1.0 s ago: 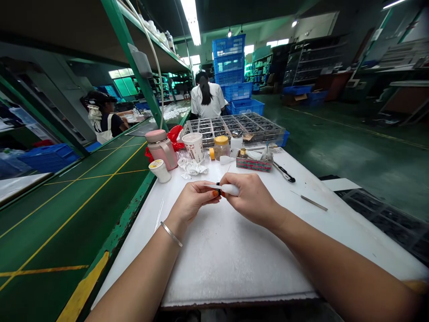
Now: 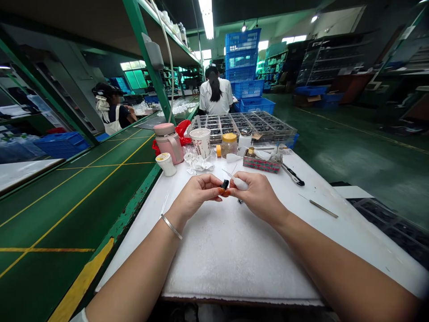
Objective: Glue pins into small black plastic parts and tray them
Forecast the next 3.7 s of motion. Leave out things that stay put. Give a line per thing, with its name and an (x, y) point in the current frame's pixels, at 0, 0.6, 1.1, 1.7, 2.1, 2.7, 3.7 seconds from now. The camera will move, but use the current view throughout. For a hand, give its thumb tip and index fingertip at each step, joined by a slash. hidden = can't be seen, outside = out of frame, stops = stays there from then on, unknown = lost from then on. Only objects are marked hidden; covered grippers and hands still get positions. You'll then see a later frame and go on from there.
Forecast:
white glue bottle: (240, 183) (255, 170) (251, 172) (250, 172) (253, 169) (242, 193) (244, 180)
small black plastic part: (225, 184) (214, 180) (218, 184) (218, 184) (218, 183) (225, 189) (227, 185)
left hand: (226, 190)/(224, 187) (218, 186)/(214, 181) (219, 189)/(218, 175) (218, 189)/(218, 175) (219, 188)/(218, 175) (226, 192)/(222, 162) (231, 192)/(227, 191)
right hand: (228, 188)/(234, 192) (243, 171)/(248, 167) (238, 175)/(245, 172) (238, 176)/(245, 172) (242, 170)/(248, 169) (228, 182)/(230, 189) (227, 183)/(231, 188)

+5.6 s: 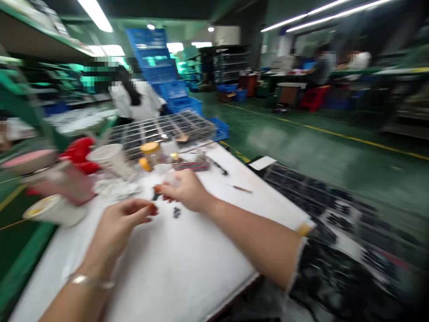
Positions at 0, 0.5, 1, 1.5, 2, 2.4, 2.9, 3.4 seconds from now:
white glue bottle: (172, 180) (165, 190) (167, 184) (160, 202) (161, 208) (159, 212) (158, 213) (158, 216)
small black plastic part: (156, 194) (147, 207) (150, 199) (136, 222) (139, 228) (136, 231) (136, 231) (137, 228)
left hand: (154, 208)/(152, 208) (140, 205)/(145, 199) (134, 206)/(140, 200) (119, 215)/(123, 213) (128, 219)/(127, 224) (129, 220)/(130, 223) (130, 221)/(131, 227) (135, 219)/(133, 222)
right hand: (152, 189)/(163, 194) (141, 202)/(157, 207) (145, 194)/(159, 200) (132, 218)/(148, 224) (138, 224)/(149, 230) (141, 225)/(149, 234) (140, 227)/(148, 234) (143, 225)/(147, 230)

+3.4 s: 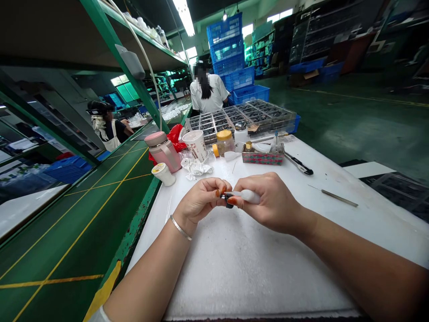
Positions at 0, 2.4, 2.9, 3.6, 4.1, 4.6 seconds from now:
white glue bottle: (248, 196) hidden hidden (253, 174) (276, 171) (272, 164)
small black plastic part: hidden hidden (192, 203) (199, 200) (221, 184) (226, 182)
right hand: (235, 199)/(237, 205) outside unknown

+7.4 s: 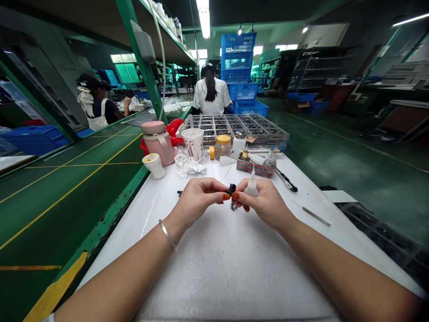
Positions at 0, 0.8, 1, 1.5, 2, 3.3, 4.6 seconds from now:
white glue bottle: (252, 186) (263, 176) (260, 180) (258, 182) (257, 185) (252, 190) hidden
small black plastic part: (232, 189) (244, 178) (241, 181) (238, 183) (237, 186) (234, 192) (226, 222)
tiny black pin piece: hidden hidden hidden (230, 199) (227, 189) (224, 184) hidden
left hand: (232, 196)/(231, 193) (230, 208)/(234, 210) (229, 206)/(232, 208) (229, 199)/(230, 203) (227, 188)/(226, 188) (222, 182)/(222, 180) (212, 181)/(210, 179)
right hand: (230, 195)/(234, 198) (242, 182)/(247, 185) (240, 185)/(243, 189) (238, 186)/(242, 191) (238, 191)/(242, 197) (237, 199)/(239, 204) unknown

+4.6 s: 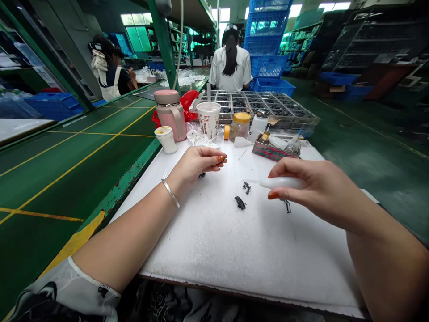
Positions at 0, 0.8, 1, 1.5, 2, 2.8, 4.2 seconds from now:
white glue bottle: hidden (268, 182) (267, 183) (266, 184) (266, 184) (266, 185) (249, 194)
left hand: (228, 158)/(226, 157) (230, 162)/(230, 161) (231, 162)/(230, 161) (232, 162)/(231, 161) (232, 162)/(231, 161) (232, 162)/(231, 161) (219, 148)/(217, 146)

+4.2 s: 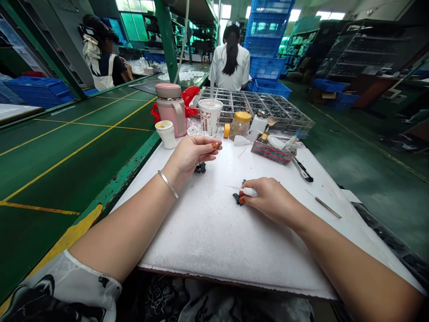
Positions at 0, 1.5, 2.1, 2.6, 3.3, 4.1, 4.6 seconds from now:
white glue bottle: (249, 191) (294, 173) (289, 174) (295, 164) (307, 154) (300, 163) (298, 171)
small black plastic part: (238, 199) (261, 166) (258, 168) (265, 161) (279, 150) (268, 160) (263, 165)
tiny black pin piece: hidden (252, 174) (252, 174) (277, 199) (267, 186) (256, 169) (256, 170)
left hand: (223, 145)/(221, 143) (253, 169)/(252, 169) (254, 170)/(251, 171) (251, 168)/(246, 165) (257, 200)/(255, 205) (250, 172)/(247, 169) (251, 172)/(241, 168)
right hand: (242, 198)/(242, 198) (267, 169)/(268, 175) (267, 171)/(265, 175) (268, 164)/(270, 170) (283, 151)/(280, 157) (273, 162)/(274, 168) (270, 166)/(271, 174)

